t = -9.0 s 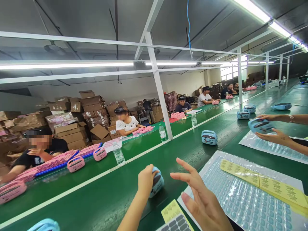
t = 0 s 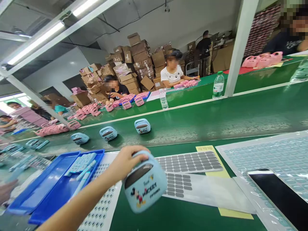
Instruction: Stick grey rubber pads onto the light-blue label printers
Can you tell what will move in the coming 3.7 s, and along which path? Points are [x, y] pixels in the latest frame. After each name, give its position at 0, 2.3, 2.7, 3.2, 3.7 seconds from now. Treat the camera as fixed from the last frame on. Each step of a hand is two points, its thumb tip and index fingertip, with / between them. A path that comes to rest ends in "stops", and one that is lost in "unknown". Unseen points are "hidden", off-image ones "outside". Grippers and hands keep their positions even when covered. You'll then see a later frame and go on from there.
light-blue label printer: [145, 183] [249, 154] [249, 157] [250, 156] [245, 156]
grey rubber pad: hidden hidden [304, 95] outside [294, 101]
left hand: [149, 157]/[151, 159] [259, 125]/[258, 125] [268, 126]/[269, 126] [270, 122]/[271, 126] [262, 123]/[262, 127]

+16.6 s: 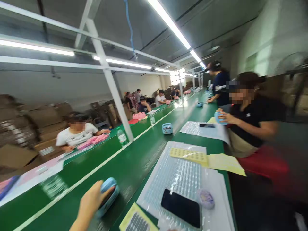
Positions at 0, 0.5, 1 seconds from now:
light-blue label printer: [107, 196] [96, 200] [96, 200]
left hand: [112, 187]/[104, 191] [130, 221]/[134, 202] outside

